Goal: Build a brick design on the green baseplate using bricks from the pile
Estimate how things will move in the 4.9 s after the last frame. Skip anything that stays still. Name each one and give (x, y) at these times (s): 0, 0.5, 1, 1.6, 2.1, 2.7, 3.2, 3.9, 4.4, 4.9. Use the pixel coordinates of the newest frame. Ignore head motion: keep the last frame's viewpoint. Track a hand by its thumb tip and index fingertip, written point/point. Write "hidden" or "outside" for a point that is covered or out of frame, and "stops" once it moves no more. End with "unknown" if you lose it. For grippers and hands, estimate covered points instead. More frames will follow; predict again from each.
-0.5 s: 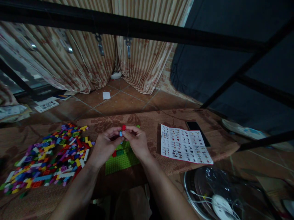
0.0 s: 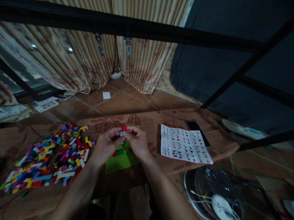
red and light blue brick piece: (123, 131) (126, 130) (123, 132) (115, 135) (120, 133) (130, 133) (131, 133) (127, 134) (130, 133) (129, 131)
left hand: (128, 138)/(126, 131) (127, 138)/(127, 131) (124, 137)/(128, 133) (114, 140)/(120, 133) (123, 141)/(125, 131) (134, 143)/(139, 132) (133, 142)/(139, 132) (130, 142)/(135, 133) (136, 142)/(137, 131) (136, 138)/(133, 129)
right hand: (122, 132)/(122, 130) (123, 130)/(125, 129) (123, 132)/(123, 130) (115, 135)/(116, 131) (119, 134)/(120, 130) (129, 135)/(128, 132) (131, 135)/(130, 132) (127, 135)/(125, 131) (130, 134)/(128, 130) (128, 134)/(129, 130)

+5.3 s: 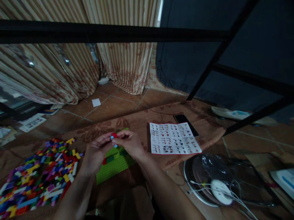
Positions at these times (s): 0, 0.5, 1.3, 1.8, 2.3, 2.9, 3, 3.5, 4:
red and light blue brick piece: (113, 136) (115, 136) (114, 137) (113, 138) (111, 138) (102, 141) (102, 141) (93, 146) (93, 146)
left hand: (118, 142)/(115, 134) (118, 143)/(114, 132) (119, 143)/(113, 133) (118, 145)/(113, 134) (117, 144)/(112, 134) (109, 143)/(107, 136) (107, 144)/(106, 137) (96, 150)/(94, 143) (95, 151)/(98, 142)
right hand: (110, 139)/(115, 138) (113, 138)/(117, 137) (112, 141)/(117, 138) (111, 142)/(116, 140) (109, 141)/(113, 139) (103, 142)/(105, 140) (101, 143)/(104, 141) (92, 148)/(96, 145) (92, 148)/(97, 144)

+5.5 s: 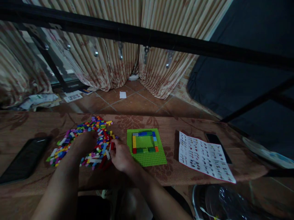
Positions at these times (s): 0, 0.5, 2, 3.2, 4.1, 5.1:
red and light blue brick piece: (113, 145) (108, 150) hidden hidden hidden hidden
left hand: (96, 139)/(98, 138) (57, 154)/(62, 150) (82, 141)/(86, 145) (101, 131)/(102, 127) (142, 138)/(142, 136) (145, 139)/(145, 136)
right hand: (111, 150)/(110, 141) (110, 153)/(109, 144) (83, 144)/(85, 147) (110, 133)/(110, 133) (143, 137)/(142, 136) (147, 139)/(146, 138)

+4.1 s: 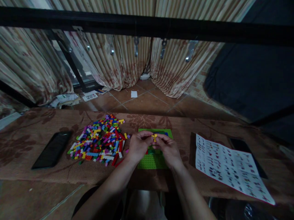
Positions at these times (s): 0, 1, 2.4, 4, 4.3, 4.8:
yellow brick piece: (155, 137) (159, 140) (158, 136) (123, 120) (136, 125) (160, 133)
small yellow brick: hidden hidden hidden hidden (147, 136) (169, 137)
left hand: (154, 138)/(154, 136) (158, 140)/(157, 137) (156, 138)/(156, 133) (127, 120)/(125, 120) (141, 126)/(138, 125) (165, 134)/(161, 132)

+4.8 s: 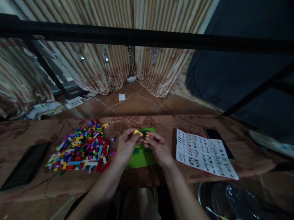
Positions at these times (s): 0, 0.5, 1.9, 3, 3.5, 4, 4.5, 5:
yellow brick piece: (138, 133) (139, 133) (141, 136) (143, 138) (143, 139) (141, 139) (140, 139) (141, 134)
left hand: (142, 133)/(139, 132) (142, 133)/(141, 133) (143, 140)/(144, 132) (145, 141)/(145, 138) (146, 142)/(145, 139) (145, 142)/(145, 140) (144, 142)/(143, 139) (143, 138)/(141, 136)

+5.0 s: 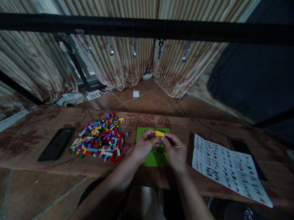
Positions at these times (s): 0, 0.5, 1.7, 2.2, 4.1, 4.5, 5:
yellow brick piece: (159, 133) (155, 133) (152, 134) (136, 125) (143, 131) (142, 129) (143, 128)
small yellow brick: (163, 134) (160, 135) (156, 135) (140, 125) (146, 132) (145, 130) (146, 129)
left hand: (162, 138)/(159, 135) (158, 138)/(158, 133) (153, 136)/(155, 137) (137, 126)/(141, 126) (142, 135)/(148, 129) (141, 134)/(144, 126) (143, 131)/(143, 134)
right hand: (163, 138)/(162, 135) (163, 138)/(162, 133) (156, 138)/(156, 134) (133, 144)/(133, 142) (116, 137)/(117, 136) (120, 136)/(118, 138) (117, 139)/(115, 142)

